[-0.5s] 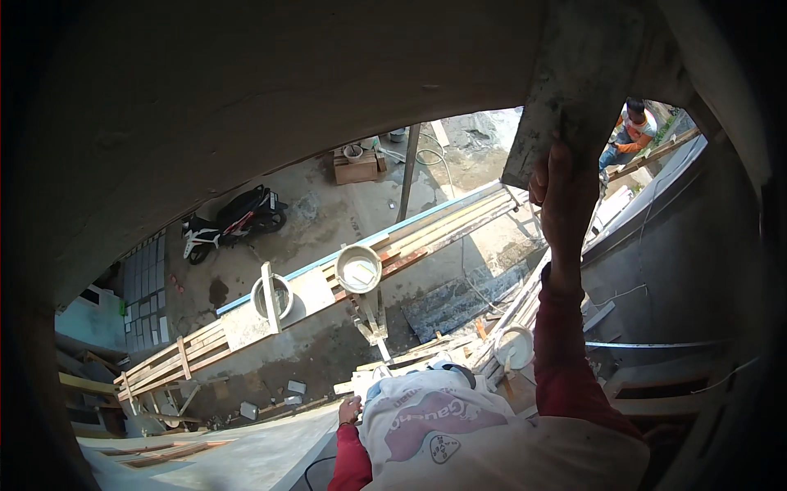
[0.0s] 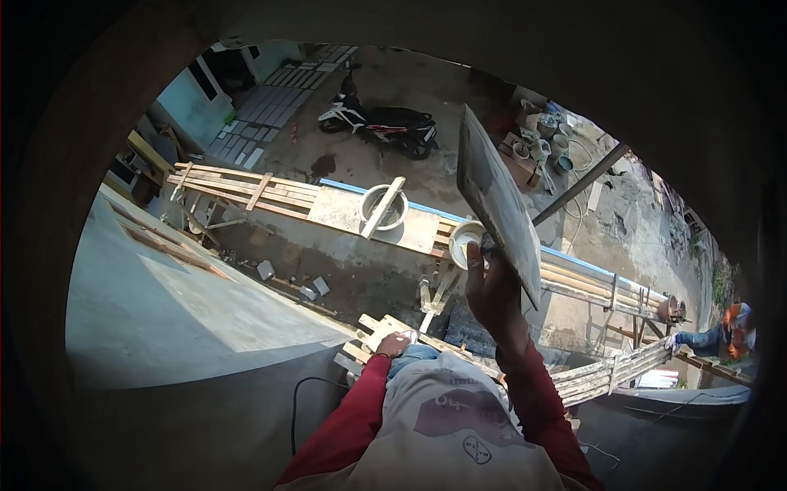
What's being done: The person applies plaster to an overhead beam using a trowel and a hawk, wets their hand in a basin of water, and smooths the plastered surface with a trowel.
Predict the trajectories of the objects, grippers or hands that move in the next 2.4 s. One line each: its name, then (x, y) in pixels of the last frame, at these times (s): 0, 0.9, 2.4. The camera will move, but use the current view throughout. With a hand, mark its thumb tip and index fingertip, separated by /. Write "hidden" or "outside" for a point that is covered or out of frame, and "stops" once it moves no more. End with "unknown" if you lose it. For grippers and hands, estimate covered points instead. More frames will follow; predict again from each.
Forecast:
rectangular steel plastering trowel: (498, 203) (622, 252) (456, 429)
left hand: (408, 340)/(404, 338) (378, 344)/(373, 344) (439, 325)/(421, 330)
right hand: (472, 249)/(473, 238) (594, 279)/(606, 269) (454, 432)/(443, 435)

